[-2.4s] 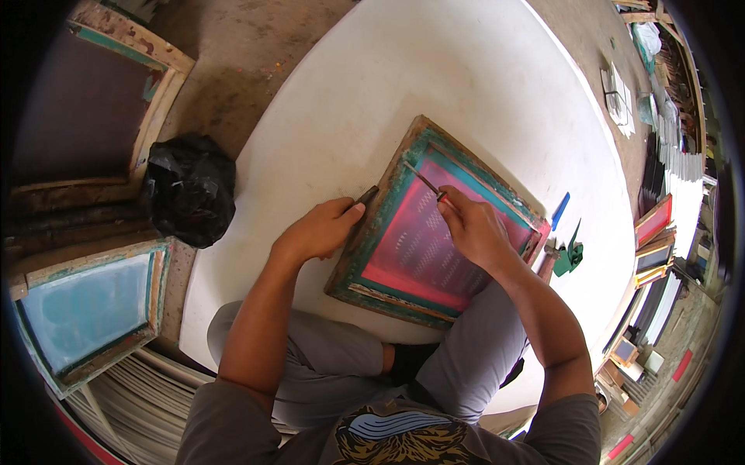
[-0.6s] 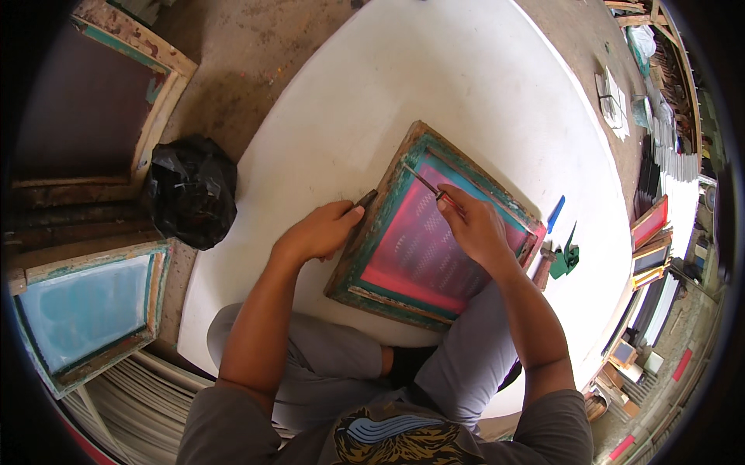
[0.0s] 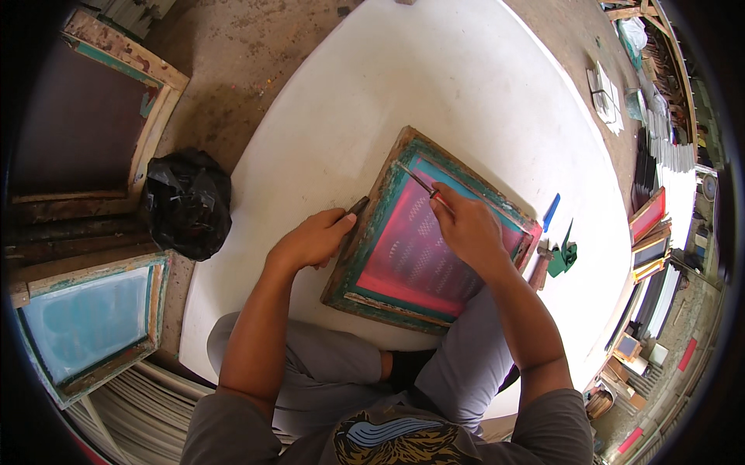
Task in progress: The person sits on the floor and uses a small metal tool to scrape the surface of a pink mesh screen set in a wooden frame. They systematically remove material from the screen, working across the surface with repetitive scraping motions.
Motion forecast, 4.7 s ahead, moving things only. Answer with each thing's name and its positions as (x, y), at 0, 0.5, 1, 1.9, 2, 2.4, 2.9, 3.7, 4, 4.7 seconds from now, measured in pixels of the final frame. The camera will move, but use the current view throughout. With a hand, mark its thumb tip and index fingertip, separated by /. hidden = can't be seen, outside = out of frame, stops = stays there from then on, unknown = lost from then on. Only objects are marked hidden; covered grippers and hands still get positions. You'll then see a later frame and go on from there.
right hand: (434, 203)/(436, 188) (437, 207)/(439, 193) (435, 204)/(437, 189) (428, 201)/(431, 200) (429, 199)/(431, 198) (430, 203)/(433, 192) (437, 210)/(438, 198) (426, 211)/(437, 205) (423, 211)/(431, 208) (437, 201)/(441, 192)

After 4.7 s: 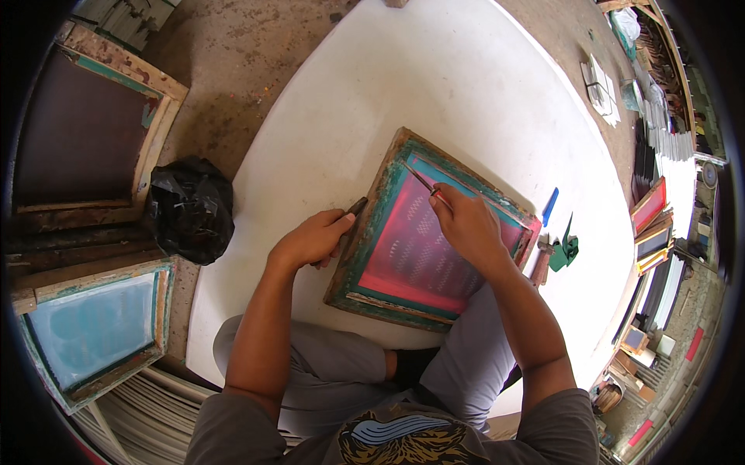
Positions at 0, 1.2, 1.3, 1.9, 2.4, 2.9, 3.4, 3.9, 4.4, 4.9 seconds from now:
red-handled screwdriver: (435, 193) (432, 184) (432, 186) (433, 192) (430, 195) (425, 197) (420, 197) stops
dark metal pliers: (354, 210) (352, 209) (351, 209) (352, 210) (354, 209) (352, 210) (352, 210) (352, 207) (352, 207) (362, 194)
left hand: (351, 216)/(348, 234) (352, 215)/(345, 230) (352, 216)/(346, 230) (351, 215)/(347, 233) (353, 216)/(347, 230) (354, 216)/(346, 233) (352, 216)/(346, 228) (351, 214)/(347, 230) (352, 213)/(346, 231) (374, 216)/(351, 210)
right hand: (434, 200)/(439, 191) (433, 195)/(442, 188) (431, 194)/(439, 190) (433, 196)/(430, 194) (429, 203)/(435, 194) (423, 204)/(433, 200) (421, 200)/(420, 208) (418, 196)/(412, 207) (411, 196)/(413, 205) (413, 195)/(413, 200)

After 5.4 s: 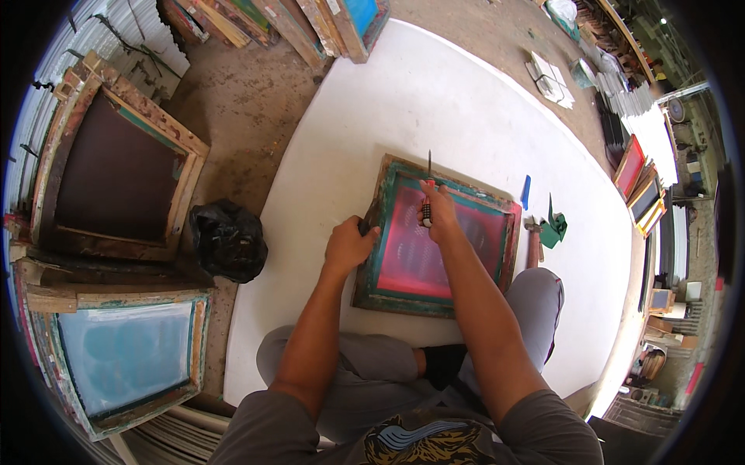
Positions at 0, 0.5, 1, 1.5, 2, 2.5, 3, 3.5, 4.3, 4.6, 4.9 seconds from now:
wooden frame with pink mesh screen: (435, 239) (461, 222) (456, 222) (446, 224) (447, 228) (440, 230) stops
red-handled screwdriver: (428, 191) (427, 185) (403, 233) (388, 232) (415, 217) (420, 206) (408, 182) (385, 170) (393, 161) stops
dark metal pliers: (367, 221) (385, 230) (364, 166) (349, 192) (360, 197) (346, 211) (340, 229) (345, 240) (349, 233) (355, 214) (355, 214)
left hand: (375, 228)/(360, 230) (396, 235)/(390, 244) (370, 165)/(368, 167) (357, 189)/(353, 202) (377, 199)/(360, 207) (358, 220)/(336, 206) (360, 256)/(340, 232) (366, 267)/(351, 246) (379, 257)/(359, 240) (390, 233)/(357, 212) (405, 253)/(366, 210)
right hand: (422, 183)/(441, 185) (419, 185)/(436, 168) (391, 242)/(406, 234) (376, 243)/(390, 243) (412, 221)/(412, 224) (418, 210)/(421, 207) (408, 188)/(414, 178) (389, 177)/(388, 163) (395, 166)/(393, 155) stops

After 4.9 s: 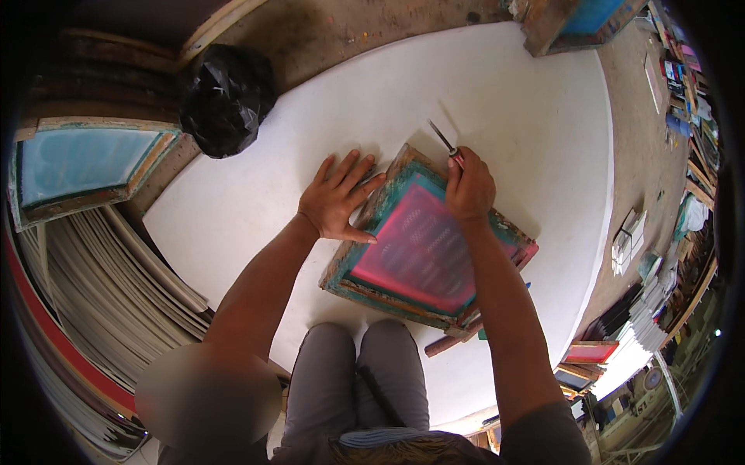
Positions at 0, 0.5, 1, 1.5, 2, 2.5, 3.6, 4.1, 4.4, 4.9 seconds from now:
red-handled screwdriver: (455, 155) (431, 212) (425, 198) (425, 196) (423, 198) (421, 189) (425, 183) (429, 183) (436, 203) (438, 198)
left hand: (375, 240)/(382, 174) (376, 236)/(384, 173) (376, 231)/(383, 175) (377, 225)/(383, 173) stops
right hand: (450, 162)/(459, 148) (434, 227)/(433, 198) (429, 223)/(427, 193) (432, 227)/(428, 193) (430, 223)/(424, 192) (429, 215)/(421, 184) (430, 207)/(428, 184) (434, 201)/(430, 176) (433, 199)/(425, 181) (440, 206)/(433, 178)

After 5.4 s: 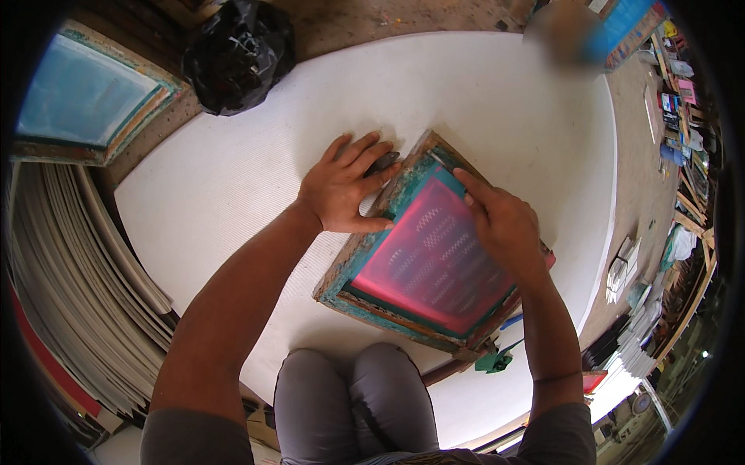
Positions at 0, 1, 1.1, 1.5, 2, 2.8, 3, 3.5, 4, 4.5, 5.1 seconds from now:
wooden frame with pink mesh screen: (433, 252) (433, 252) (433, 252) (433, 252) (433, 252) (433, 252) (440, 251) (443, 237) stops
red-handled screwdriver: (462, 179) (482, 184) (484, 183) (485, 181) (471, 176) (474, 175) (470, 175) (453, 162) (461, 159) (454, 164) (454, 156)
left hand: (388, 223)/(394, 167) (390, 226)/(395, 168) (389, 232)/(394, 169) (377, 252)/(398, 171) (380, 254)/(398, 174) (392, 201)/(401, 173) (390, 201)/(397, 172) (382, 197)/(387, 162) (385, 214)/(387, 159) stops
right hand: (470, 199)/(461, 171) (472, 197)/(487, 174) (473, 194)/(488, 176) (481, 190)/(487, 167) (483, 198)/(473, 169) (485, 202)/(474, 169) (481, 204)/(467, 165) (468, 188)/(449, 156) (471, 180)/(452, 151) (457, 180)/(445, 150) (462, 178)/(451, 149)

